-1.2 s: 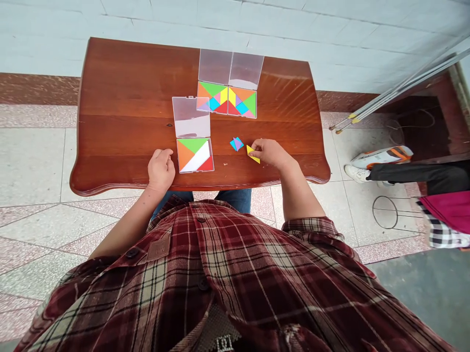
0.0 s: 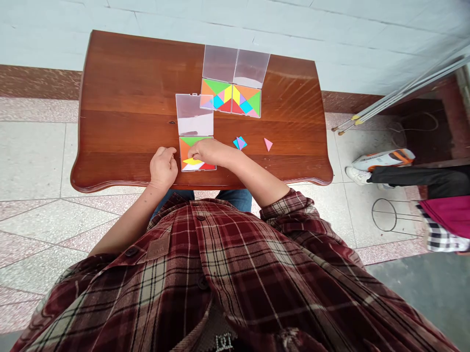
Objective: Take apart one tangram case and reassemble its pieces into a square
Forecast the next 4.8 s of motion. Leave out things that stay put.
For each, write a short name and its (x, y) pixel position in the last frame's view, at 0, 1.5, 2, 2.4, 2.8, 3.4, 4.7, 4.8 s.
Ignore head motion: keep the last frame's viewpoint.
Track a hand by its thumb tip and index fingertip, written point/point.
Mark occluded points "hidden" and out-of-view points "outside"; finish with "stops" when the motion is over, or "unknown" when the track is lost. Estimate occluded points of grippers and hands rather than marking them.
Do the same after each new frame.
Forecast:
right hand: (197, 156)/(193, 162) (200, 165)/(193, 163) (200, 164)/(198, 166) (198, 166)/(195, 160) (199, 167)/(196, 161) (199, 166)/(196, 164) (234, 147)/(240, 138) (232, 149)/(238, 139)

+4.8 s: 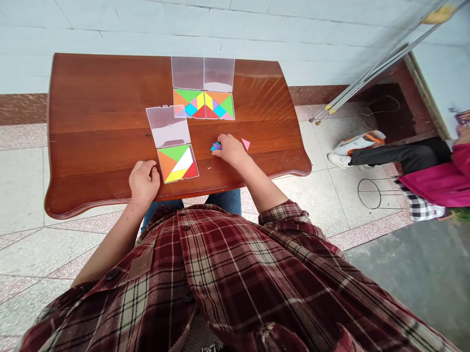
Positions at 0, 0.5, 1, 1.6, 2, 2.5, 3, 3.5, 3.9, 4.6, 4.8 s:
blue square tangram piece: (215, 148) (215, 148) (219, 151) (201, 155) (183, 166) (184, 164) stops
small purple triangle tangram piece: (218, 147) (225, 147) (227, 147) stops
right hand: (214, 154)/(218, 144) (227, 149)/(227, 147) (219, 157)/(221, 148) (206, 161)/(202, 153) (195, 166)/(183, 163) (195, 161)/(186, 163) (194, 162)/(186, 163) (192, 167)/(183, 165) (195, 164)/(188, 165) stops

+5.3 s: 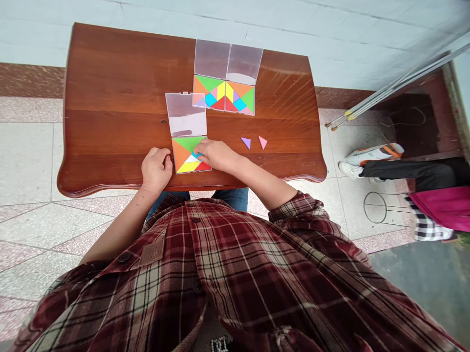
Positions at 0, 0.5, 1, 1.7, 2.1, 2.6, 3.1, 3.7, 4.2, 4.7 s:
small purple triangle tangram piece: (247, 142) (247, 142) (246, 139) (245, 144) (243, 144) (227, 145) (190, 160) stops
right hand: (200, 157)/(197, 156) (196, 168)/(189, 164) (245, 142)/(244, 138) (245, 149)/(246, 146) (242, 147)/(242, 148) (226, 148)/(228, 147) (194, 159)/(190, 159) (194, 153)/(190, 158) (246, 136)/(245, 132) unknown

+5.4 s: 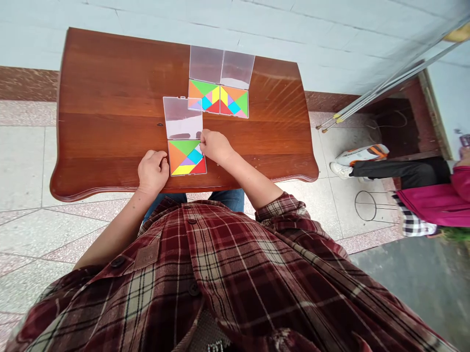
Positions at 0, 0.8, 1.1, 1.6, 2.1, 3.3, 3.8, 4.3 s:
yellow parallelogram tangram piece: (183, 170) (183, 170) (183, 170) (183, 170) (179, 169) hidden (159, 111) (160, 110)
blue square tangram piece: (195, 156) (195, 156) (195, 156) (195, 156) (191, 156) hidden (171, 98) (174, 99)
small purple triangle tangram piece: (187, 162) (187, 162) (187, 162) (187, 162) (184, 160) hidden (163, 103) (166, 103)
small pink triangle tangram piece: (200, 148) (201, 149) (199, 148) (199, 148) (197, 148) hidden (177, 91) (180, 93)
clear hinged tangram case with pieces: (185, 139) (185, 139) (185, 139) (185, 139) (183, 139) hidden (162, 80) (167, 81)
left hand: (163, 161)/(167, 157) (164, 161)/(167, 158) (163, 161)/(166, 158) (178, 158)/(171, 146) (166, 123)/(160, 114) unknown
right hand: (205, 144)/(201, 144) (203, 148)/(201, 150) (219, 159)/(215, 160) (204, 177)/(201, 172) (198, 174)/(197, 165) (207, 174)/(201, 173) stops

